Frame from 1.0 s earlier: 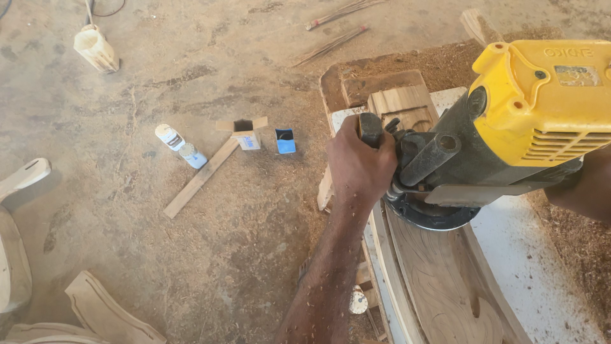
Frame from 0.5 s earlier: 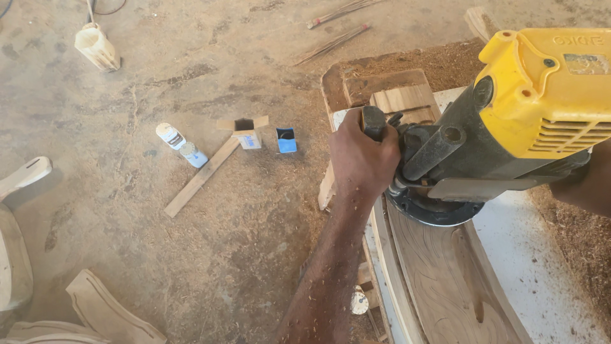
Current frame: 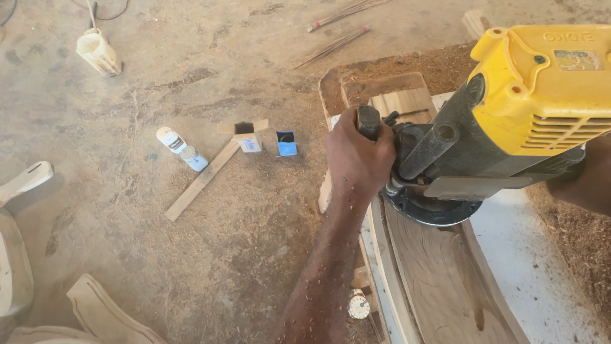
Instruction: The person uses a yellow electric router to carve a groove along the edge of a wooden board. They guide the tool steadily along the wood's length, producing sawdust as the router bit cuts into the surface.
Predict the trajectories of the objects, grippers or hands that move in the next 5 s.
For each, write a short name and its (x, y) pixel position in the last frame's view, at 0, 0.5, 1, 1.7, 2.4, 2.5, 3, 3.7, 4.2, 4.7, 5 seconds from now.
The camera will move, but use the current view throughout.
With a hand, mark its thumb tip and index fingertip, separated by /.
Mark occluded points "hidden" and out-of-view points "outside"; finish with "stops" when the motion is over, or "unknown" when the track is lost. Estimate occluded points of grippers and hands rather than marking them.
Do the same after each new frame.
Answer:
yellow electric router: (495, 124) (489, 116) (491, 155) (467, 220) (419, 280) (500, 259) (504, 251) outside (565, 307) (579, 337) outside
left hand: (381, 126)/(374, 128) (383, 112)/(374, 110) (392, 129)/(384, 123) (357, 184)/(351, 176) (319, 257)/(313, 247) (348, 257)/(341, 245) (369, 245)/(360, 235) outside/(345, 323) (392, 284)/(383, 270) (398, 307)/(391, 293) (398, 334)/(386, 313)
right hand: (544, 172)/(551, 157) (546, 169)/(560, 154) (549, 215)/(573, 197) (518, 286)/(549, 285) (508, 335)/(531, 321) (569, 337)/(591, 316) (592, 276)/(586, 252) outside outside outside outside

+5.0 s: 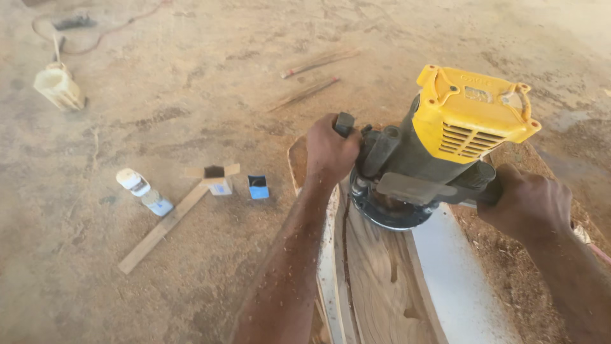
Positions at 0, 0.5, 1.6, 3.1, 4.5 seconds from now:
yellow electric router: (434, 148) (440, 168) (402, 146) (384, 143) (372, 127)
left hand: (353, 135)/(348, 135) (342, 145)/(337, 142) (330, 137)/(327, 135) (330, 144)/(328, 149) (325, 126)/(326, 132)
right hand: (487, 201)/(499, 192) (498, 211)/(513, 213) (445, 188)/(453, 175) (421, 162)/(424, 154) (418, 146)/(420, 146)

